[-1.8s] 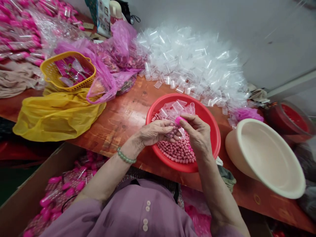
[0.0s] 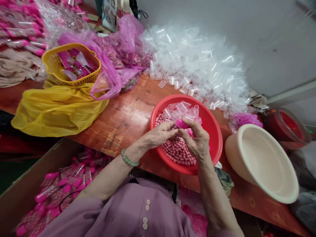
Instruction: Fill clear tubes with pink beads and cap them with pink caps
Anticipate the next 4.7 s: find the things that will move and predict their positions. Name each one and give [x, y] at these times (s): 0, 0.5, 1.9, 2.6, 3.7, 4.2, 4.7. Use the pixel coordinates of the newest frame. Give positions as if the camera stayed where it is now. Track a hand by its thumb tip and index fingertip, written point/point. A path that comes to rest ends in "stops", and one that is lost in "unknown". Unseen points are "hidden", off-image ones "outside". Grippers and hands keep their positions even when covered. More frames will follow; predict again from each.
clear tube with pink beads: [177, 131] [176, 134] [174, 135] [177, 140] hidden hidden hidden
pink cap: [181, 123] [180, 125] [176, 126] [179, 130] hidden hidden hidden
clear tube with pink beads: hidden hidden hidden hidden [171, 126] [181, 131] [200, 128]
left hand: [186, 132]/[182, 132] [185, 132]/[183, 134] [174, 116]/[179, 124] [176, 122]/[183, 131] [97, 164]/[99, 159] [173, 130]/[178, 127] [175, 134]/[177, 130]
right hand: [178, 130]/[180, 121] [172, 136]/[179, 117] [167, 136]/[173, 117] [172, 142]/[177, 127] [179, 132]/[180, 128] [184, 135]/[184, 129] [197, 131]/[202, 123]

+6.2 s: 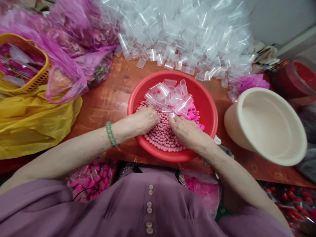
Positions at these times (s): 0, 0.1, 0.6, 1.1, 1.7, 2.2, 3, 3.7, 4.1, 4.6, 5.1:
clear tube with pink beads: [172, 117] [172, 117] [176, 120] [179, 123] [162, 112] [161, 111] [158, 103] [155, 100] [156, 103] [167, 121] [176, 128]
left hand: [152, 118]/[151, 120] [151, 118]/[149, 121] [160, 124]/[161, 130] [165, 136]/[169, 134] [166, 120]/[170, 112] [164, 118]/[169, 112] [161, 109]/[165, 99] [163, 110]/[160, 99] [167, 113]/[160, 102] [177, 135]/[170, 124] [188, 141]/[181, 132]
right hand: [180, 126]/[171, 125] [177, 133]/[168, 130] [181, 131]/[173, 123] [180, 134]/[176, 121] [165, 136]/[159, 125] [174, 131]/[175, 137] [150, 120]/[145, 115] [152, 127]/[153, 128] [168, 127]/[165, 124] [182, 126]/[185, 119] [186, 127]/[184, 119]

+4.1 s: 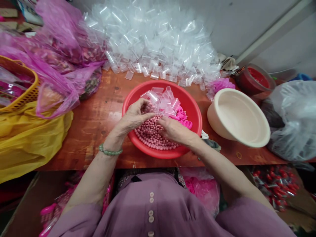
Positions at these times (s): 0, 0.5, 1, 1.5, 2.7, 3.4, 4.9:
clear tube with pink beads: [147, 108] [159, 122] [167, 126] [165, 124] [159, 120] [155, 120] [156, 122]
pink cap: hidden hidden hidden [179, 117] [170, 121] [164, 122] [161, 115]
left hand: [158, 115]/[151, 106] [169, 132]/[161, 124] [178, 135]/[172, 129] [175, 132]/[169, 127] [166, 126]/[161, 123] [165, 125]/[158, 119] [167, 126]/[165, 124]
right hand: [161, 129]/[157, 127] [172, 126]/[174, 120] [176, 127]/[173, 120] [179, 122]/[179, 121] [165, 118]/[170, 104] [163, 127]/[158, 115] [161, 116]/[158, 111]

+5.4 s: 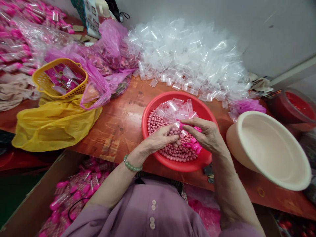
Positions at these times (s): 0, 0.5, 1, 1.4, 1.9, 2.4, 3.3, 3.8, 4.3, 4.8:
pink cap: [182, 126] [185, 126] [183, 126] [183, 125] [186, 125] [176, 124] stops
left hand: [186, 137]/[182, 135] [175, 120]/[184, 135] [179, 127]/[183, 136] [180, 135]/[183, 135] [180, 136]/[183, 135] [181, 139]/[182, 134] [181, 131]/[181, 131] [178, 130]/[179, 135] [171, 114]/[181, 136] [169, 111]/[182, 126]
right hand: [183, 127]/[179, 124] [184, 126]/[181, 122] [184, 127]/[180, 123] [184, 127]/[180, 123] [188, 128]/[185, 124] [177, 124]/[176, 121] [170, 135]/[173, 120] [167, 137]/[171, 117] [167, 140]/[172, 120] [169, 136]/[177, 116]

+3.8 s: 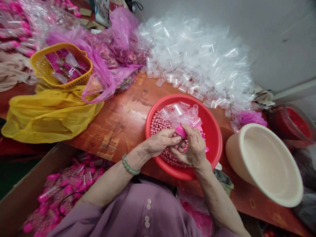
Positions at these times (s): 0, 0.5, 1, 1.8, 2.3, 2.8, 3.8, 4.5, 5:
clear tube with pink beads: [179, 141] [178, 141] [179, 139] [178, 142] [142, 157] hidden hidden hidden hidden
pink cap: [181, 132] [181, 132] [182, 130] [180, 133] [143, 149] hidden hidden hidden hidden
clear tube with pink beads: hidden hidden hidden hidden [185, 136] [163, 139] [173, 136] [174, 129] [175, 131]
left hand: [186, 138]/[184, 142] [180, 120]/[187, 143] [177, 115]/[188, 133] [179, 122]/[183, 133] [145, 133]/[154, 150] [76, 177]/[73, 178] [174, 145]/[178, 129] [179, 140]/[180, 126] [183, 134]/[182, 127]
right hand: [171, 143]/[179, 123] [170, 145]/[180, 126] [173, 141]/[186, 122] [171, 146]/[176, 127] [180, 140]/[182, 127] [163, 143]/[161, 142] [174, 138]/[168, 135] [182, 133]/[183, 130] [192, 124]/[192, 115]

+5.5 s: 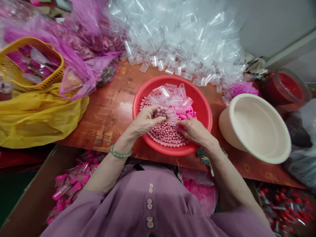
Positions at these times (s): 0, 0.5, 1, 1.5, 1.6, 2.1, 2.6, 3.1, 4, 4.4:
pink cap: hidden [179, 112] [170, 118] [179, 118] [181, 115] [169, 101] [170, 104] [169, 103] [175, 104] [165, 103]
left hand: [169, 120]/[167, 114] [170, 122]/[163, 114] [169, 123]/[165, 113] [158, 95]/[167, 109] [158, 96]/[168, 108] [167, 119]/[170, 115] [166, 118]/[170, 117] [167, 117]/[170, 116] [167, 118]/[170, 115] [165, 120]/[169, 115]
right hand: [179, 128]/[177, 128] [183, 112]/[184, 109] [170, 121]/[164, 115] [177, 118]/[181, 116] [181, 114]/[185, 113] [168, 102]/[169, 97] [168, 106]/[168, 100] [168, 105]/[168, 99] [174, 105]/[174, 101] [164, 103]/[165, 98]

